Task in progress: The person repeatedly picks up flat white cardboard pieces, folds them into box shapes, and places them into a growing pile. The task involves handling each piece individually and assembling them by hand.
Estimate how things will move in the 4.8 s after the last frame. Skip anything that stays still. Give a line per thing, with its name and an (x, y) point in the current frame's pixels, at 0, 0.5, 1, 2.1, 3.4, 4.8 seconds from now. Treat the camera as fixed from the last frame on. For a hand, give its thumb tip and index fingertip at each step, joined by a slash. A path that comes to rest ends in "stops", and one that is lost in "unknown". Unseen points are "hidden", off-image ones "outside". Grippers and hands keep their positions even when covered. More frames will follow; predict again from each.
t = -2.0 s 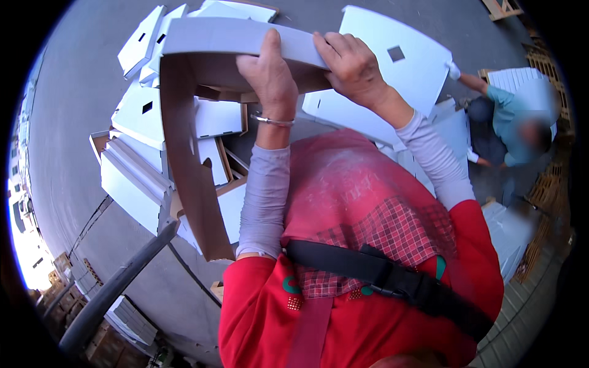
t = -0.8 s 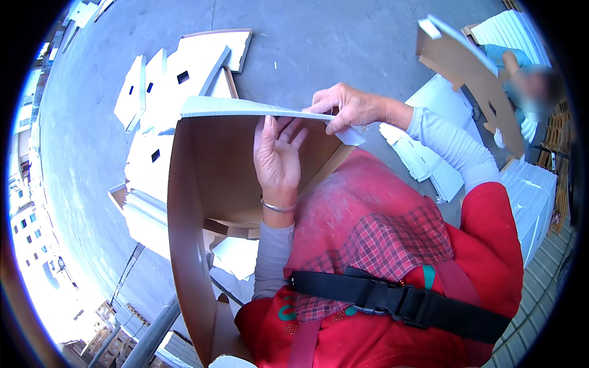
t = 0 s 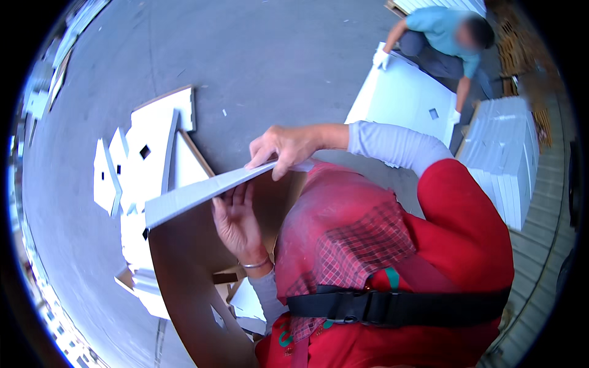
white cardboard box with diamond cutout: (207, 239) (200, 223) (202, 211) (342, 91) (329, 104) (329, 104)
white cardboard box with diamond cutout: hidden hidden hidden (191, 184) (235, 171) (181, 136)
left hand: (212, 201)/(218, 180) (222, 178)/(227, 158) (206, 156)/(201, 156) (270, 224)/(272, 226) (273, 196)/(278, 195) (204, 230)/(212, 242)
right hand: (280, 179)/(250, 172) (292, 157)/(261, 150) (262, 181)/(240, 132) (386, 126)/(388, 126) (264, 153)/(268, 158) (211, 134)/(199, 122)

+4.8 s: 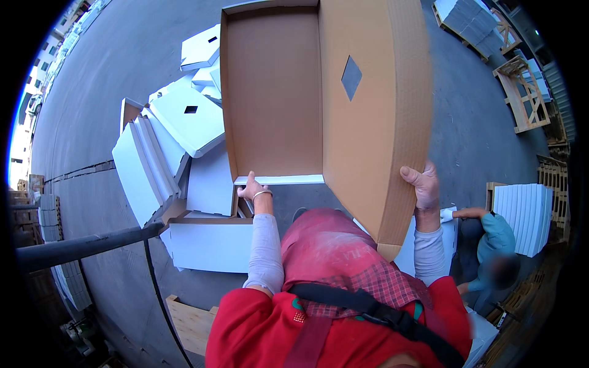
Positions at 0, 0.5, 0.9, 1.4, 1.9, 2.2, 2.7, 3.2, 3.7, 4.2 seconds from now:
white cardboard box with diamond cutout: (318, 106) (324, 124) (339, 137) (333, 151) (307, 138) (275, 143) (272, 129) (270, 155) (274, 182) (271, 185)
left hand: (253, 173)/(242, 185) (269, 169)/(254, 172) (299, 176)/(286, 185) (297, 180)/(263, 161) (286, 195)/(265, 149) (334, 185)/(329, 170) (336, 224)/(334, 216) (356, 200)/(354, 211) (351, 188)/(358, 197) (338, 195)/(350, 204)
right hand: (408, 168)/(405, 152) (403, 155)/(409, 134) (333, 201)/(329, 184) (354, 202)/(345, 188) (378, 178)/(373, 154) (361, 138)/(361, 147) (353, 171)/(352, 166) (361, 165)/(360, 159) (346, 152)/(351, 135) (337, 154)/(340, 133)

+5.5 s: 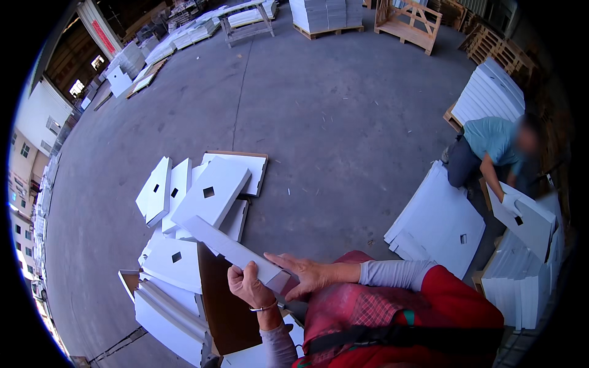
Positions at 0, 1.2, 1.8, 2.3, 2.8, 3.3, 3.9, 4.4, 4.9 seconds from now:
white cardboard box with diamond cutout: (235, 281) (231, 252) (271, 187) (283, 200) (302, 241) (302, 249) (321, 232) (339, 170) (369, 124)
left hand: (250, 264)/(250, 270) (254, 220)/(255, 221) (169, 237)/(172, 229) (177, 240)/(183, 221) (305, 227)/(289, 219) (314, 251)/(298, 244) (280, 241)/(279, 229) (297, 266)/(297, 269) (326, 315)/(326, 319)
right hand: (284, 289)/(269, 250) (287, 213)/(285, 182) (356, 158)/(382, 130) (339, 139)/(337, 126) (317, 200)/(311, 196) (326, 214)/(310, 209) (325, 211)/(310, 196) (387, 94)/(392, 93) (423, 68)/(423, 61)

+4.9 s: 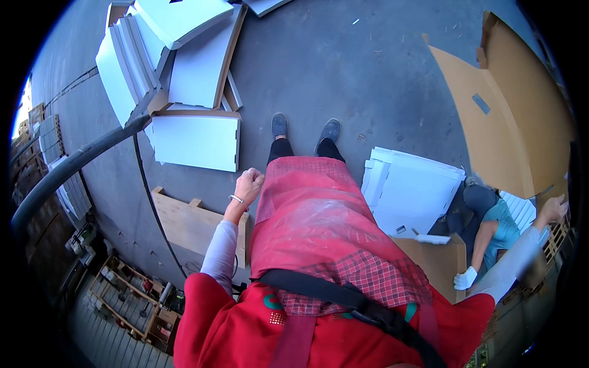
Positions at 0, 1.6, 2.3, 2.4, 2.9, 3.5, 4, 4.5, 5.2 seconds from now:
white cardboard box with diamond cutout: (506, 115) (410, 130) stops
white cardboard box with diamond cutout: (195, 140) (192, 124) (229, 63) (248, 67) (250, 118) (112, 176) (134, 233) (144, 255) (139, 259)
left hand: (260, 175)/(257, 177) (218, 155)/(222, 155) (184, 142)/(185, 129) (193, 144)/(192, 131) (96, 128)/(81, 130) (230, 91)/(236, 80) (206, 114)/(236, 102) (200, 130)/(226, 122) (224, 151)/(247, 137)
right hand: (562, 190)/(567, 190) (365, 173)/(368, 167) (356, 69)/(358, 66) (389, 70)/(389, 67) (347, 136)/(365, 131) (278, 158)/(281, 125) (277, 195)/(261, 144) (277, 206)/(257, 156) (289, 201)/(272, 145)

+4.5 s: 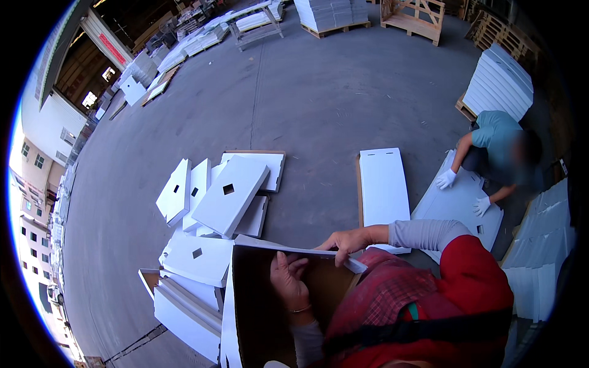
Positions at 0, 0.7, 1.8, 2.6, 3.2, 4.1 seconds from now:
white cardboard box with diamond cutout: (276, 299) (270, 284) (269, 272) (273, 281) (265, 277) (222, 258)
left hand: (277, 254)/(285, 249) (292, 253)/(297, 247) (283, 261)/(291, 246) (285, 272)/(294, 253) (260, 243)/(256, 241) (270, 243)/(268, 229)
right hand: (338, 265)/(311, 256) (338, 256)/(310, 243) (340, 267)/(314, 238) (329, 270)/(310, 242) (342, 251)/(323, 224) (296, 198)/(284, 179)

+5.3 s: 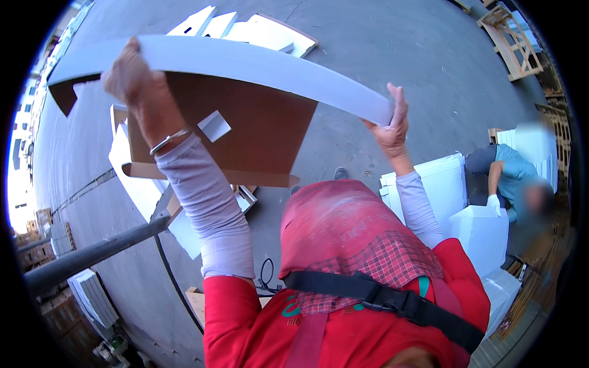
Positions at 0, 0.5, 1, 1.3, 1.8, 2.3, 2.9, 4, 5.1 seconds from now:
white cardboard box with diamond cutout: (230, 101) (277, 103) (267, 136) (273, 137) (277, 133) (266, 119) (327, 106) (399, 154) (373, 151)
white cardboard box: (189, 235) (189, 235) (189, 235) (189, 235) (189, 235) (189, 235) (189, 235) (189, 235) (228, 204)
left hand: (128, 41)/(127, 52) (128, 72)/(135, 58) (318, 112)/(310, 101) (343, 115)/(326, 90) (342, 119)/(329, 96) (346, 69)/(330, 59) (311, 108)/(311, 111) (265, 206)/(260, 208) (244, 206)/(245, 207)
right hand: (359, 117)/(401, 87) (388, 86)/(394, 74) (336, 101)/(337, 90) (355, 105)/(346, 92) (353, 109)/(355, 79) (336, 92)/(365, 63) (403, 100)/(396, 96) (434, 209)/(432, 210) (401, 178)/(404, 176)

